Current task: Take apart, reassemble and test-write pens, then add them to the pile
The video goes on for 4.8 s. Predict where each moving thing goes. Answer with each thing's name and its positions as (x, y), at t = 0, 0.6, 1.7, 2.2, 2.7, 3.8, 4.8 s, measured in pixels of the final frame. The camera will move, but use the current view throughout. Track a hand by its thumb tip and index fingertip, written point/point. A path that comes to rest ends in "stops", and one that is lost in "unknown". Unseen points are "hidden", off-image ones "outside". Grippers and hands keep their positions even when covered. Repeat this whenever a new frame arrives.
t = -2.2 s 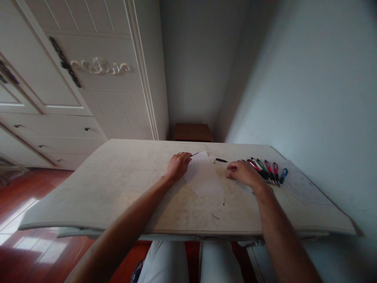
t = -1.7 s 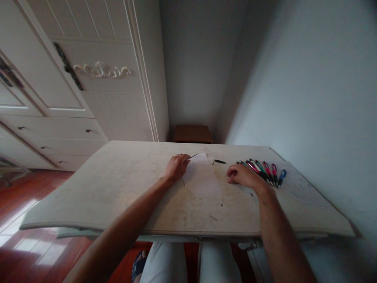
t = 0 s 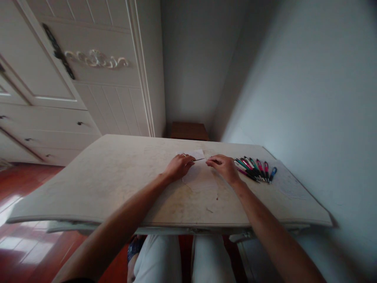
right hand: (207, 161)/(207, 163) (204, 164)/(205, 159) (206, 163)/(204, 155) (204, 165)/(201, 157) (208, 162)/(206, 155) (209, 161)/(207, 154) (206, 164)/(203, 157)

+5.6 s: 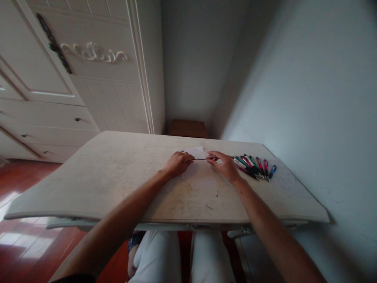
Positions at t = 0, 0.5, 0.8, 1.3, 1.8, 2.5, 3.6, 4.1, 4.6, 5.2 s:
black pen grip sleeve: hidden hidden hidden (216, 156) (216, 156) hidden (215, 156) (218, 149) (209, 155) (202, 160)
right hand: (208, 160)/(206, 153) (204, 163)/(202, 156) (203, 163)/(200, 157) (201, 164)/(199, 157) (201, 163)/(199, 157) (200, 163)/(201, 154) (220, 157)/(218, 157) (218, 152)/(216, 150) (211, 156)/(208, 155) (204, 161)/(202, 161)

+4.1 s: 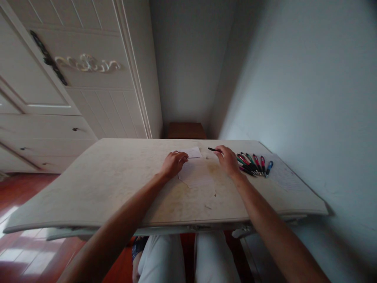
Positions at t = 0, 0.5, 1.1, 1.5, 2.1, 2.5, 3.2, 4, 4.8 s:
black pen grip sleeve: (214, 149) (205, 155) (199, 161) (196, 161) (200, 164) (199, 163) (201, 156) stops
left hand: (187, 159)/(188, 158) (186, 159)/(188, 158) (190, 163)/(191, 161) (192, 166)/(194, 162) (192, 166)/(194, 162) (189, 164)/(194, 161) (186, 152)/(182, 147) (185, 149)/(185, 155) (188, 154)/(183, 143)
right hand: (215, 152)/(213, 150) (207, 156)/(205, 156) (201, 162)/(199, 162) (199, 163)/(197, 162) (197, 166)/(194, 165) (195, 163)/(194, 167) (202, 156)/(200, 160) stops

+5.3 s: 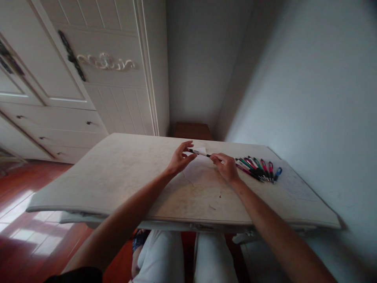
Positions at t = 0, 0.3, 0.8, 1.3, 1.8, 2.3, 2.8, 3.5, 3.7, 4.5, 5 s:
black click pen body with refill: (199, 153) (199, 155) (199, 155) (199, 154) (198, 154) (199, 154) (197, 157) (198, 158) (198, 158) (198, 156) (190, 152)
black pen grip sleeve: (210, 156) (209, 157) (209, 157) (210, 157) (210, 157) (211, 157) (209, 159) (212, 157) (212, 158) (210, 160) (199, 159)
left hand: (195, 154)/(193, 143) (193, 150)/(192, 155) (194, 150)/(193, 157) (192, 147)/(191, 158) (193, 148)/(193, 156) (196, 152)/(192, 145) (194, 160)/(196, 152) (197, 158)/(197, 160) (197, 160)/(197, 158) (197, 157)/(196, 154) (182, 140)/(181, 145)

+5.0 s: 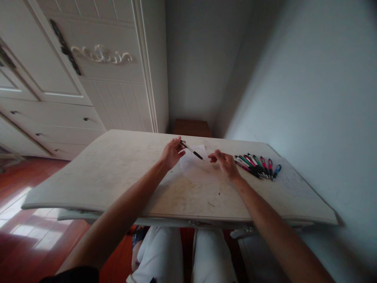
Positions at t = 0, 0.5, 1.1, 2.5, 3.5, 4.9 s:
black click pen body with refill: (189, 149) (175, 158) (174, 155) (177, 152) (177, 150) (184, 147)
black pen grip sleeve: (198, 156) (181, 175) (178, 177) (177, 176) (190, 161) (193, 151)
left hand: (181, 137)/(180, 141) (172, 140)/(171, 141) (169, 140)/(171, 142) (169, 141)/(171, 141) (169, 139)/(169, 139) (193, 150)/(191, 151)
right hand: (216, 151)/(209, 158) (213, 154)/(207, 161) (200, 166)/(200, 168) (177, 184)/(179, 183) (194, 165)/(190, 162) (216, 150)/(215, 145)

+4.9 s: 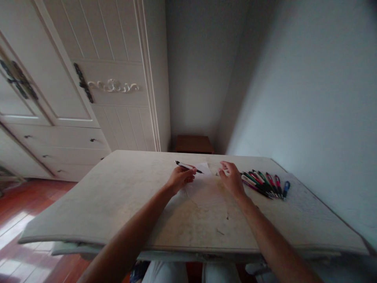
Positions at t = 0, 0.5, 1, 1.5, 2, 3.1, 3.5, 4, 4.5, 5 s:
small pen tip cone: (216, 175) (216, 173) (214, 171) (209, 174) stops
left hand: (197, 170)/(195, 170) (194, 168)/(194, 168) (194, 167)/(194, 168) (195, 169)/(196, 168) (189, 162)/(196, 168) (190, 165)/(196, 168) (189, 165)/(196, 167) (193, 167)/(197, 168) (193, 167)/(197, 169) (196, 168)/(199, 170)
right hand: (220, 168)/(219, 163) (218, 174)/(215, 174) (215, 171)/(214, 174) (209, 173)/(208, 175) (211, 172)/(208, 170) (209, 173)/(208, 171) (211, 173)/(210, 171) (209, 175)/(208, 173) stops

